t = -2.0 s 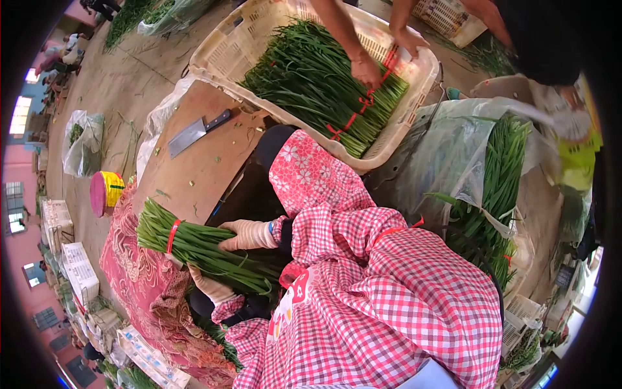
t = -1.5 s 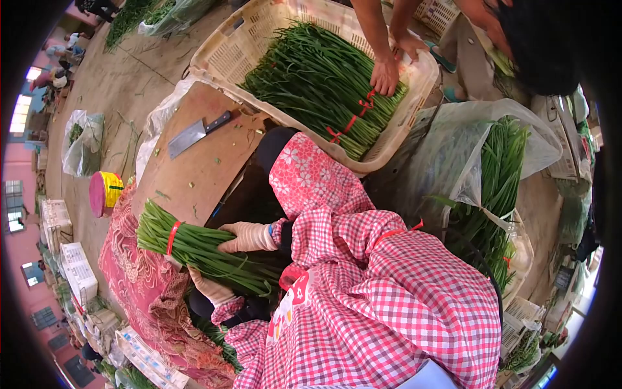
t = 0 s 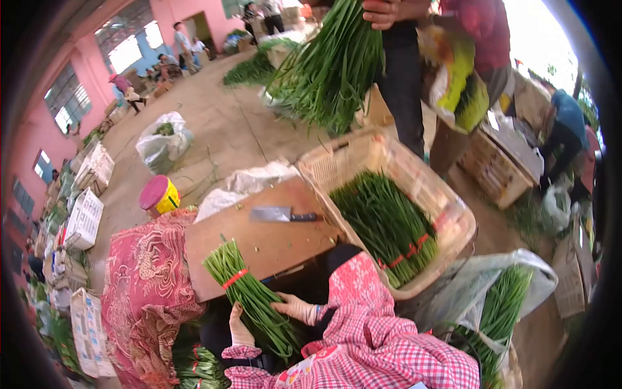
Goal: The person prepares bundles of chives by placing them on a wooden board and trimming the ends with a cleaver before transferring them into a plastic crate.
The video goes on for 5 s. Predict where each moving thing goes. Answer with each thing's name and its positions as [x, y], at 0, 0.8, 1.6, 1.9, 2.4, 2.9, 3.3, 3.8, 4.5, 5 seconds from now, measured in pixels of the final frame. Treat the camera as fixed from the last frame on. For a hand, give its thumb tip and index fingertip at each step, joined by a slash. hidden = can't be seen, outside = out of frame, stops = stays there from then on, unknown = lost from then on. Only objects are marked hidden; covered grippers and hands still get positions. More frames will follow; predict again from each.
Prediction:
chive bundle tied with red band: [251, 297] [232, 293] [205, 273] [210, 275] [210, 266] [221, 274] [210, 261] [203, 260] [207, 267] [207, 267]
left hand: [235, 303]/[248, 296] [202, 302]/[209, 290] [222, 272]/[209, 250] [226, 268]/[214, 250] [244, 251]/[230, 225] [240, 249]/[239, 236] [249, 259]/[237, 228] [249, 250]/[238, 232] [249, 282]/[244, 271] [290, 325]/[291, 329]
right hand: [269, 305]/[265, 298] [277, 320]/[267, 311] [274, 327]/[272, 321] [269, 327]/[266, 322] [265, 318]/[261, 313] [265, 316]/[261, 311] [266, 319]/[263, 314] [267, 271]/[264, 263] [281, 309]/[277, 302] [292, 340]/[290, 341]

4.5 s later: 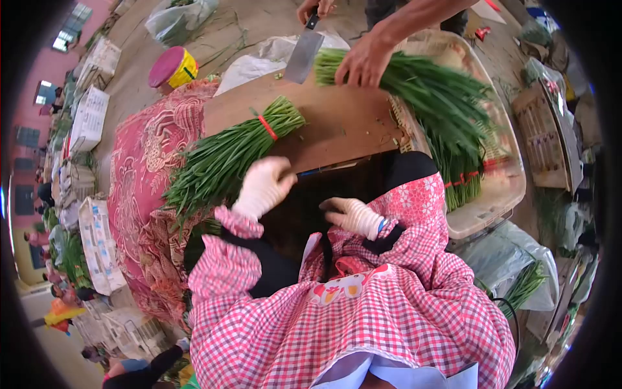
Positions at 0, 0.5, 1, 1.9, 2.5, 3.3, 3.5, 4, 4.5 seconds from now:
left hand: [292, 179]/[287, 163] [331, 236]/[329, 240] [330, 227]/[330, 229] [326, 223]/[326, 236] stops
right hand: [326, 217]/[321, 206] [324, 251]/[321, 250] [319, 241]/[319, 234] [319, 244]/[320, 239] [325, 241]/[324, 240] [327, 239]/[326, 238] [327, 238]/[325, 238] stops

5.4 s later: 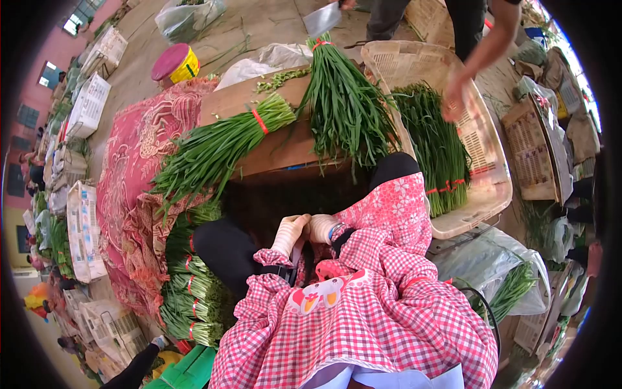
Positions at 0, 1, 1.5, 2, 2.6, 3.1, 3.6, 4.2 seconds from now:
left hand: [307, 215]/[308, 227] [306, 214]/[307, 222] [449, 323]/[483, 295] [381, 301]/[386, 282] [296, 246]/[303, 259] [288, 233]/[292, 238] [218, 232]/[215, 228] [223, 230]/[218, 224]
right hand: [306, 234]/[306, 234] [303, 234]/[301, 233] [297, 240]/[296, 232] [323, 222]/[313, 207] [346, 185]/[338, 173] [327, 221]/[318, 207] [343, 195]/[335, 183] [335, 200]/[326, 189]

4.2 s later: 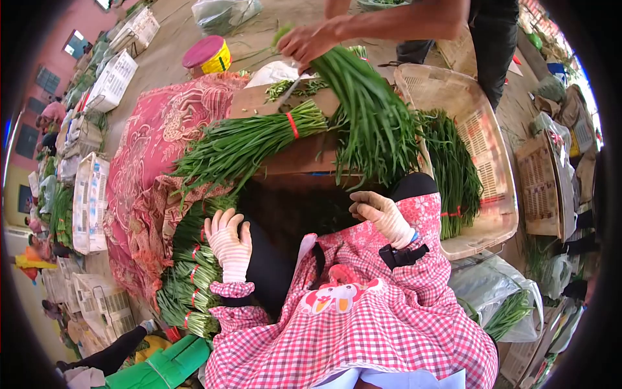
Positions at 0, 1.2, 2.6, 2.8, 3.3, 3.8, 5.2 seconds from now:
right hand: [360, 208]/[352, 197] [350, 215]/[343, 203] [350, 219]/[342, 208] [349, 219]/[341, 208] [346, 220]/[338, 208] [347, 222]/[339, 211] [321, 243]/[310, 234]

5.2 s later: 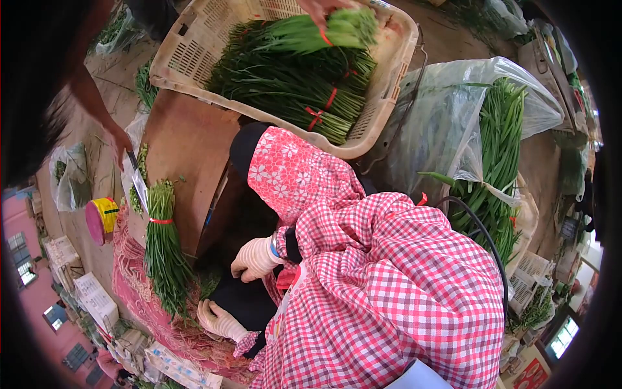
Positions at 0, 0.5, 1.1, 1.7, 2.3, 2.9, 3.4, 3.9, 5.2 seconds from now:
right hand: [246, 280]/[239, 276] [247, 279]/[240, 275] [248, 279]/[241, 274] [253, 273]/[248, 268] stops

